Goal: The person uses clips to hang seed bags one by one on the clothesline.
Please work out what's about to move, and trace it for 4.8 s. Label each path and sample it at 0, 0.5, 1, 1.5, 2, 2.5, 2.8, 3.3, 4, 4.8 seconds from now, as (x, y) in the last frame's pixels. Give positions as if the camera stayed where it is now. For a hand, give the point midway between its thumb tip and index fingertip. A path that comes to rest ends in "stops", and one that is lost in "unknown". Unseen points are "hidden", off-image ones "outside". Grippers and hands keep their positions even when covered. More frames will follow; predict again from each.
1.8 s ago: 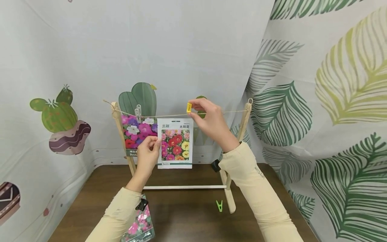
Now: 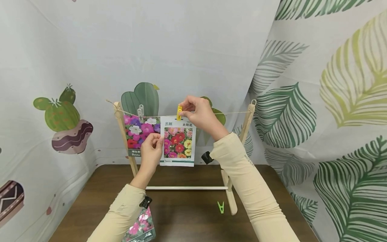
left hand: (163, 138) (163, 136) (164, 136) (162, 134) (159, 135) (155, 136) (153, 140) (145, 151) (129, 173) (125, 198)
right hand: (181, 111) (181, 111) (180, 111) (180, 112) (180, 112) (186, 113) (194, 116) (207, 134) (219, 158) (221, 179)

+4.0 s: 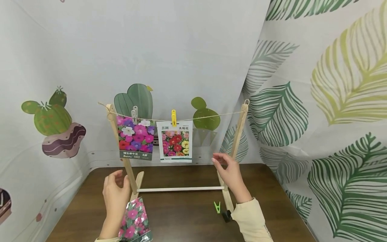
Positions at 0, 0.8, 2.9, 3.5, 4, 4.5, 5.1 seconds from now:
green seed bag with pink flowers: (135, 221) (135, 221) hidden (133, 222) (138, 216) (144, 210) (151, 204)
green clip: (218, 207) (218, 207) hidden hidden hidden (214, 188) (211, 179)
left hand: (123, 175) (120, 201) unknown
right hand: (214, 159) (216, 179) (215, 203) (217, 202) (214, 199) (212, 188) (209, 179)

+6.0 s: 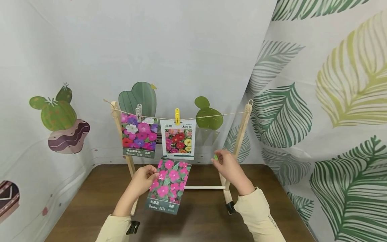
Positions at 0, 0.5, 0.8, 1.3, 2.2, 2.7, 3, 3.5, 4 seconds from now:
green seed bag with pink flowers: (169, 186) (178, 179) (184, 173) (191, 165) (210, 149) (214, 144) (215, 143) stops
green clip: (216, 158) (218, 148) (219, 142) (219, 131) (221, 114) (219, 111) (218, 112) (217, 115) (216, 117)
left hand: (158, 175) (168, 167) (174, 162) (181, 155) (197, 142) (201, 138) (202, 136) stops
right hand: (214, 158) (216, 147) (217, 142) (218, 132) (222, 112) (220, 108) (219, 109) (218, 110) (217, 112)

